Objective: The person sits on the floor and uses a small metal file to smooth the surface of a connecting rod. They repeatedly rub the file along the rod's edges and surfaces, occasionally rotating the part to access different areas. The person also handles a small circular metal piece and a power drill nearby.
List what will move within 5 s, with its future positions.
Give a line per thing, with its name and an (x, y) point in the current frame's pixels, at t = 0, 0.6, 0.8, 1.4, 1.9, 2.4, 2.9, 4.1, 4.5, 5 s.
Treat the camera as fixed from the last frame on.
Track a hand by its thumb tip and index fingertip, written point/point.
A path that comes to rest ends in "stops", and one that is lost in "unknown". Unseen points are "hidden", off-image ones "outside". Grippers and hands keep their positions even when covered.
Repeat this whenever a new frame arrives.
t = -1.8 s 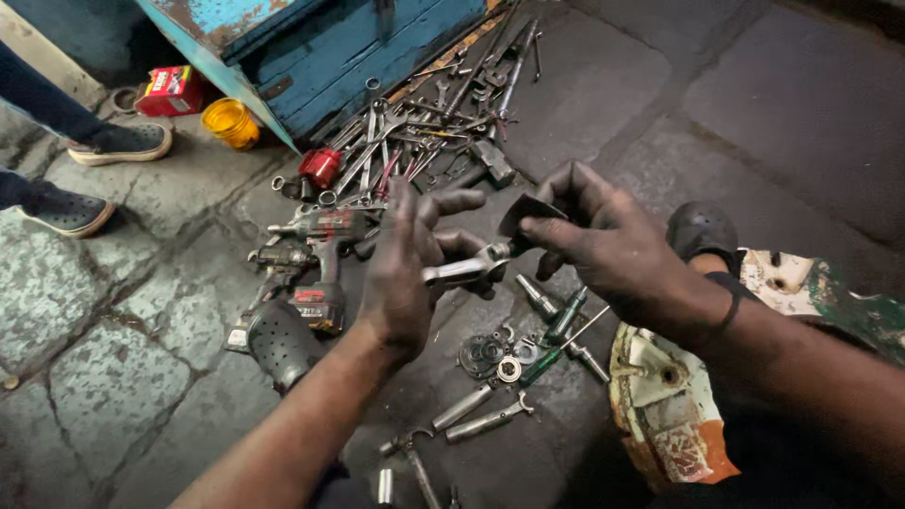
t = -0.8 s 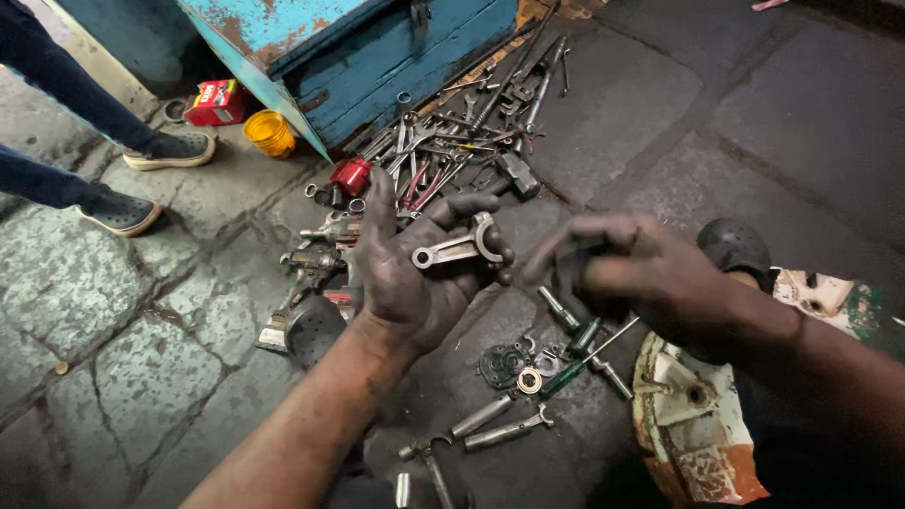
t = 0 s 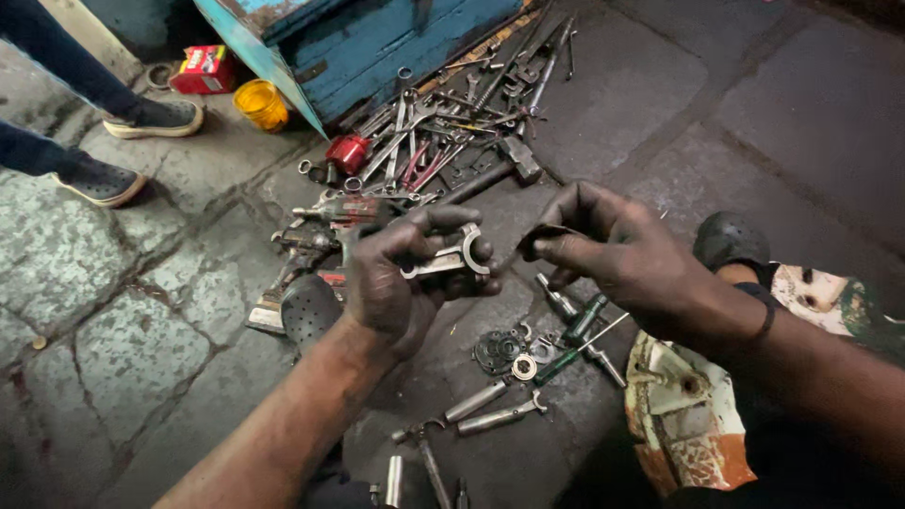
small metal connecting rod: (447, 259) (485, 262) (489, 261) (475, 261) (482, 269) (467, 255) (438, 235) (494, 251) (495, 255) (496, 260)
dark folded piece of sandpaper: (544, 236) (519, 251) (526, 251) (511, 259) (550, 225) (565, 230) hidden (562, 216) (568, 217) (552, 247)
left hand: (425, 238)/(471, 214) (467, 206)/(510, 222) (467, 200)/(496, 239) (435, 174)/(475, 243) (424, 169)/(471, 244) (410, 172)/(459, 237) (403, 175)/(440, 208) (459, 182)/(488, 218) (463, 180)/(495, 214) (477, 191)/(506, 227)
right hand: (542, 244)/(541, 234) (537, 279)/(533, 254) (555, 296)/(539, 268) (535, 298)/(517, 275) (567, 227)/(565, 219) (580, 230)/(570, 223) (530, 299)/(544, 282) (555, 222)/(557, 214) (563, 214)/(560, 209) (535, 262)/(528, 252)

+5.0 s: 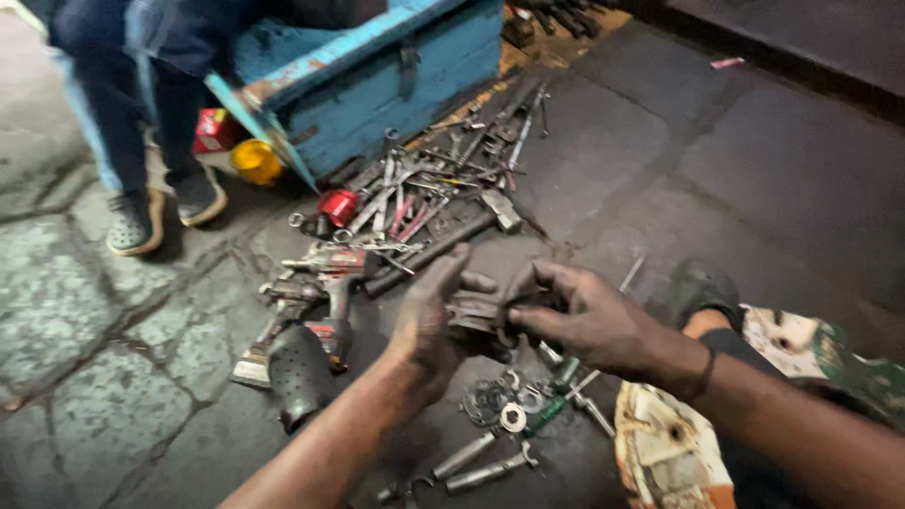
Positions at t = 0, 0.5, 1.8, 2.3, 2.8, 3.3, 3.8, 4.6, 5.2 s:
small metal connecting rod: (478, 314) (519, 313) (512, 272) (498, 264) (509, 286) (521, 280) (513, 277) (499, 272) (499, 277)
dark folded piece of sandpaper: (530, 301) (539, 272) (528, 227) (538, 223) (532, 258) (542, 236) (539, 253) (544, 242) (523, 257)
left hand: (458, 250)/(487, 282) (512, 292)/(526, 335) (498, 259)/(516, 301) (483, 257)/(500, 301) (502, 271)/(514, 316) (509, 270)/(522, 314) (414, 232)/(432, 244) (481, 273)/(489, 308) (494, 286)/(488, 317)
right hand: (515, 317)/(508, 306) (531, 274)/(521, 269) (525, 237)/(525, 238) (538, 228)/(525, 230) (526, 258)/(519, 245) (534, 247)/(524, 243) (544, 267)/(524, 254) (542, 238)/(536, 247) (516, 270)/(510, 274)

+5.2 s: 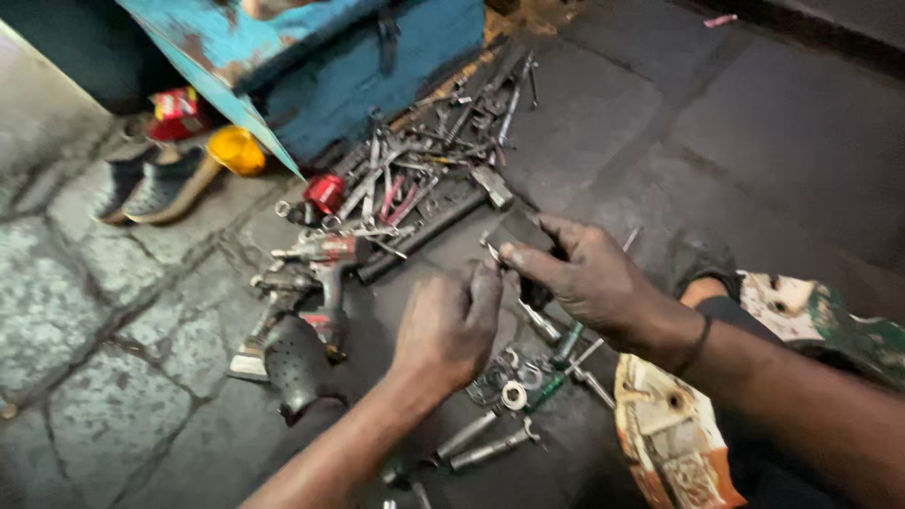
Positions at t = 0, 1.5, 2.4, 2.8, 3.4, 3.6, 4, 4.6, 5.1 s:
small metal connecting rod: (492, 257) (466, 265) (482, 284) (487, 288) (483, 271) (489, 272) (490, 287) (496, 300) (498, 283)
dark folded piece of sandpaper: (516, 235) (526, 249) (517, 243) (518, 240) (553, 216) (551, 222) (532, 245) (532, 255) (523, 248)
left hand: (487, 266)/(483, 299) (450, 239)/(474, 269) (477, 260)/(499, 297) (483, 253)/(504, 297) (476, 239)/(500, 287) (480, 249)/(503, 288) (480, 265)/(499, 299) (493, 277)/(510, 314) (495, 274)/(502, 311)
right hand: (509, 249)/(503, 253) (519, 248)/(517, 238) (514, 255)/(494, 253) (514, 255)/(496, 255) (554, 219)/(527, 218) (554, 227)/(521, 229) (517, 251)/(506, 256) (521, 260)/(509, 271) (515, 257)/(504, 264)

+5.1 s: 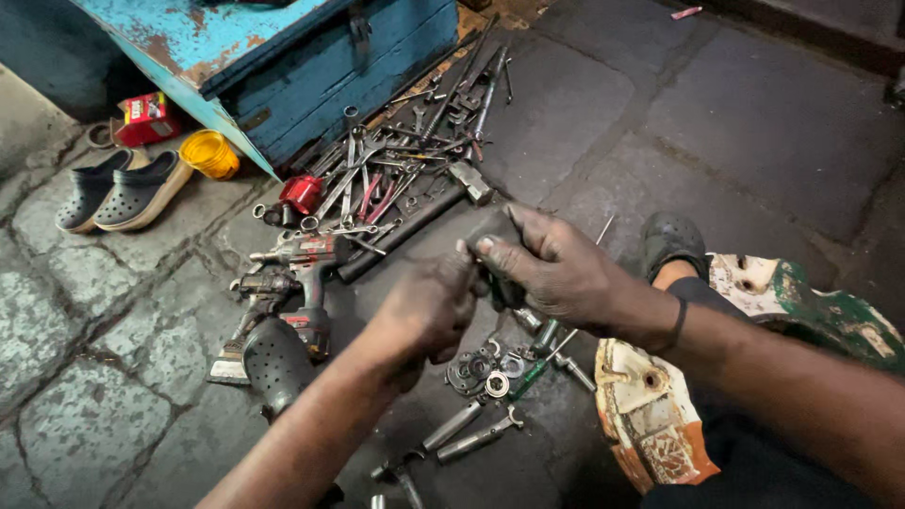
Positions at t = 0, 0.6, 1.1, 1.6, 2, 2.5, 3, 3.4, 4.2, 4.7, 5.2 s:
small metal connecting rod: (472, 271) hidden hidden hidden hidden (483, 254) (428, 257) (437, 275) (452, 290) (463, 306) (465, 327)
dark folded piece of sandpaper: (493, 235) (504, 253) (502, 234) (530, 225) (524, 228) (530, 206) (523, 227) (512, 231) (503, 240) (491, 267) (477, 258)
left hand: (469, 263)/(478, 298) (472, 244)/(483, 296) (474, 247)/(490, 292) (490, 230)/(514, 282) (491, 236)/(507, 281) (466, 232)/(483, 282) (424, 227)/(431, 274) (432, 237)/(442, 292) (432, 237)/(453, 307) (456, 244)/(467, 322) (460, 251)/(460, 317)
right hand: (486, 244)/(476, 252) (492, 261)/(494, 264) (499, 243)/(495, 259) (516, 239)/(507, 247) (523, 237)/(510, 246) (540, 188)/(522, 209) (528, 224)/(516, 225) (507, 236)/(497, 231) (500, 246)/(494, 232) (489, 291)/(483, 275) (471, 274)/(489, 271)

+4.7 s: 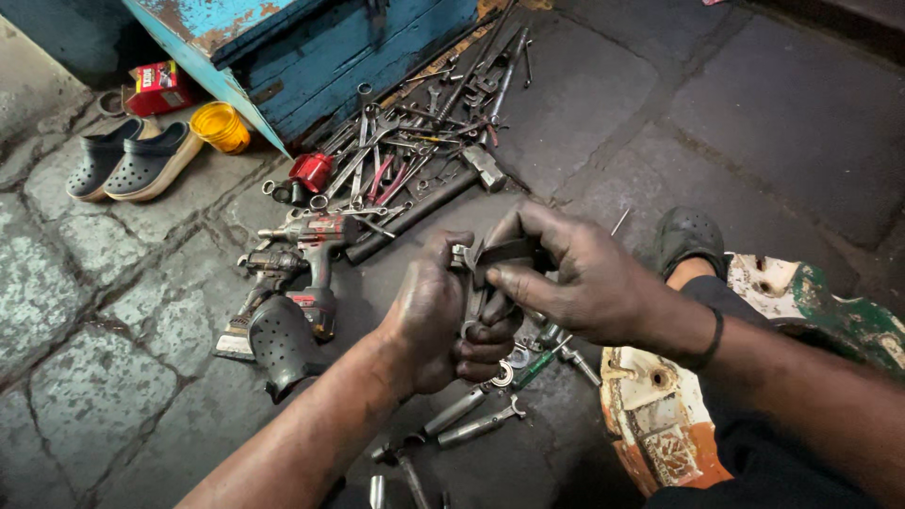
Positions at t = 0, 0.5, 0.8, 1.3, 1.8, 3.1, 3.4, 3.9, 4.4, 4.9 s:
small metal connecting rod: (474, 294) (475, 316) (470, 299) (471, 289) (473, 286) hidden hidden (470, 298) (481, 270) (397, 219)
dark folded piece of sandpaper: (505, 256) (491, 246) (487, 238) (501, 259) (516, 234) (563, 200) (519, 227) (534, 257) (526, 255) (535, 220)
left hand: (470, 230)/(477, 311) (473, 237)/(470, 306) (466, 238)/(464, 308) (464, 238)/(468, 305) (459, 232)/(475, 299) outside (506, 161)/(518, 188) (436, 225)/(497, 282) (499, 297)/(500, 282) (417, 226)/(427, 237)
right hand: (501, 280)/(496, 263) (484, 262)/(502, 259) (473, 257)/(493, 251) (477, 275)/(493, 262) (509, 229)/(510, 234) (549, 201)/(551, 210) (530, 255)/(524, 248) (530, 269)/(520, 257) (516, 273)/(508, 268) (528, 225)/(525, 229)

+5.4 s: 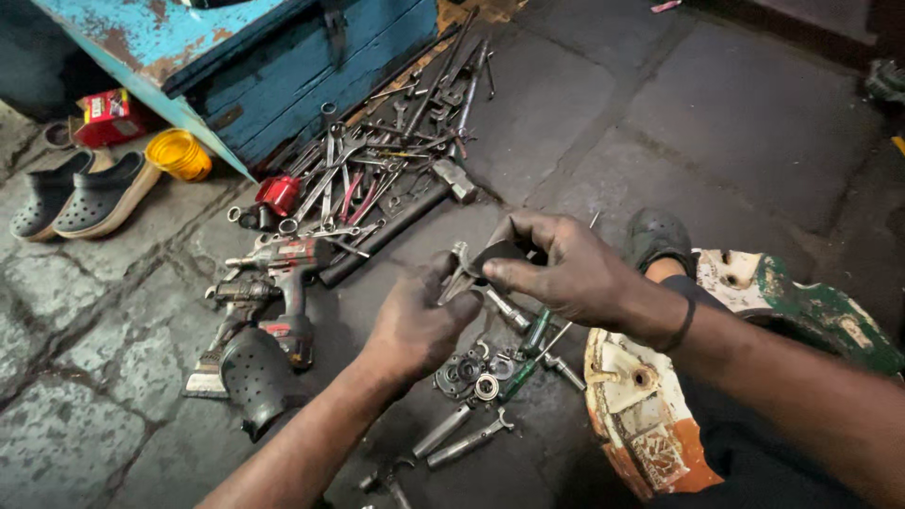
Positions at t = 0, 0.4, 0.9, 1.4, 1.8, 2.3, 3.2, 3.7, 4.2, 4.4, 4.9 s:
small metal connecting rod: (458, 280) (468, 288) (472, 298) (481, 287) (465, 279) (468, 289) (466, 291) (470, 295) (476, 289) (477, 288) (463, 288)
dark folded piece of sandpaper: (499, 259) (497, 245) (502, 257) (518, 235) (505, 211) (500, 232) (521, 232) (509, 239) (515, 230) (515, 228) (507, 242)
left hand: (476, 296)/(481, 271) (484, 304)/(488, 283) (488, 313)/(485, 291) (492, 311)/(490, 281) (476, 299)/(471, 266) (483, 304)/(481, 278) (476, 313)/(463, 280) (485, 312)/(478, 287) (489, 302)/(482, 276) (491, 302)/(487, 275) (481, 305)/(478, 281)
right hand: (493, 272)/(486, 262) (489, 261)/(484, 259) (487, 266)/(486, 257) (497, 233)/(501, 231) (506, 228)/(506, 203) (492, 252)/(489, 231) (514, 250)/(508, 233) (487, 261)/(487, 245) (495, 257)/(495, 240) (494, 257)/(496, 243) (486, 254)/(489, 240)

